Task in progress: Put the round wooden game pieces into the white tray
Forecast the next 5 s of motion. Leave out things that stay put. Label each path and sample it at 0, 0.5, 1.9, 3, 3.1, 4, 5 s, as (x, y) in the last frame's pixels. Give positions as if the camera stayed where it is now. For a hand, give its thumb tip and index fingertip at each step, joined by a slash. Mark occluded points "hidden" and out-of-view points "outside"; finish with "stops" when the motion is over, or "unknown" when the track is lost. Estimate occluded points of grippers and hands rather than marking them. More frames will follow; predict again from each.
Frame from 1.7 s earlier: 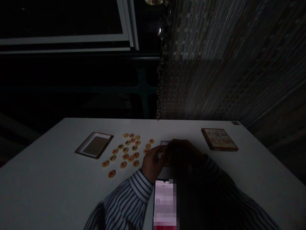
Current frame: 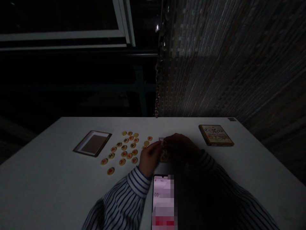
left hand: (161, 147)/(162, 142) (165, 155)/(162, 143) (167, 163)/(164, 146) (167, 163)/(164, 146) (167, 163)/(164, 146) (166, 160)/(163, 144) (137, 190)/(137, 180)
right hand: (165, 146)/(165, 144) (175, 143)/(172, 138) (182, 148)/(179, 145) (182, 147)/(180, 146) (182, 147)/(180, 146) (183, 145)/(179, 143) (174, 152)/(171, 149)

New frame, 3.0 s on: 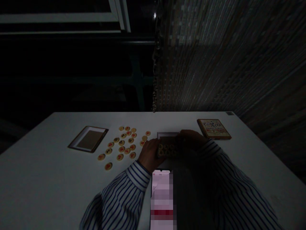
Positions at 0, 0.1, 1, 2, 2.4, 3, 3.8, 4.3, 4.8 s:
round wooden piece with red character: hidden hidden hidden (135, 195) (136, 192) (135, 190) (124, 168) stops
left hand: (165, 157)/(163, 140) (165, 157)/(163, 140) (164, 154)/(161, 138) (135, 184)/(135, 175) (138, 200)/(135, 181) (136, 195)/(136, 183) (126, 171)/(125, 167) (126, 169)/(125, 165) (120, 150)/(120, 145)
right hand: (180, 141)/(178, 140) (180, 141)/(178, 140) (181, 140)/(177, 137) (173, 146)/(169, 143) (167, 141)/(163, 137) (167, 134)/(164, 130) (159, 135)/(156, 131) (150, 140)/(148, 137) (140, 142)/(139, 140)

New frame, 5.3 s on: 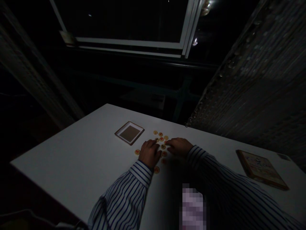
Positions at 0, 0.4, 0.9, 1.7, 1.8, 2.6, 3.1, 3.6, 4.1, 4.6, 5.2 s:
round wooden piece with dark character: (164, 146) (163, 146) (164, 145) (171, 148) (173, 149) (185, 155) (192, 159) (196, 157) hidden hidden hidden
left hand: (160, 151)/(161, 146) (160, 150)/(160, 146) (159, 148)/(160, 144) (167, 150)/(168, 146) (169, 151)/(170, 147) (184, 157)/(184, 154) (190, 159)/(191, 157) (194, 157)/(196, 155) (192, 163)/(192, 157) (196, 172)/(195, 161) (195, 175)/(194, 164)
right hand: (169, 149)/(166, 145) (165, 148)/(162, 145) (165, 147)/(164, 144) (171, 150)/(171, 146) (173, 152)/(173, 147) (186, 161)/(184, 152) (193, 163)/(192, 158) (199, 162)/(194, 155) (204, 158)/(199, 153) (208, 159)/(203, 153) (214, 157)/(209, 151)

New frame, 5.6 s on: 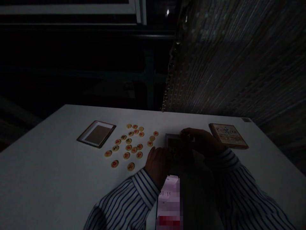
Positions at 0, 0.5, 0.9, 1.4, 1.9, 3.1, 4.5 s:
right hand: (186, 140)/(182, 133) (185, 142)/(182, 139) (185, 142)/(182, 139) (183, 144)/(182, 142) (183, 144)/(182, 143) (184, 146)/(183, 146) (192, 133)/(188, 131)

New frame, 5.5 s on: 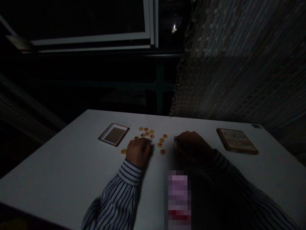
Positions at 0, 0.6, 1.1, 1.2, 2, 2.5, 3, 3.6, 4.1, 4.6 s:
round wooden piece with dark character: hidden hidden hidden hidden (144, 136) (149, 137) (158, 139) (168, 140) (173, 142) (173, 142)
left hand: (150, 144)/(149, 141) (143, 143)/(141, 139) (143, 142)/(141, 139) (143, 141)/(141, 139) (145, 138)/(142, 132) (150, 140)/(148, 133) (160, 142)/(158, 134) (169, 144)/(167, 136) (173, 146)/(172, 139) (173, 147)/(171, 140)
right hand: (179, 143)/(176, 141) (160, 144)/(158, 143) (159, 145)/(157, 143) (159, 145)/(157, 144) (164, 144)/(161, 143) (171, 141)/(168, 139) (176, 140)/(173, 138) (183, 139)/(180, 139) (179, 143)/(176, 143) (178, 143)/(175, 142)

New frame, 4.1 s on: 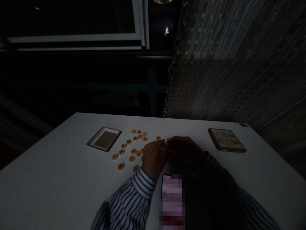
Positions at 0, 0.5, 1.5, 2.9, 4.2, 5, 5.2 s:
left hand: (166, 149)/(164, 141) (165, 150)/(164, 142) (165, 147)/(165, 145) (171, 163)/(172, 152) stops
right hand: (171, 146)/(168, 146) (171, 145)/(168, 145) (167, 150)/(165, 145) (176, 147)/(178, 145) (177, 151)/(179, 150) stops

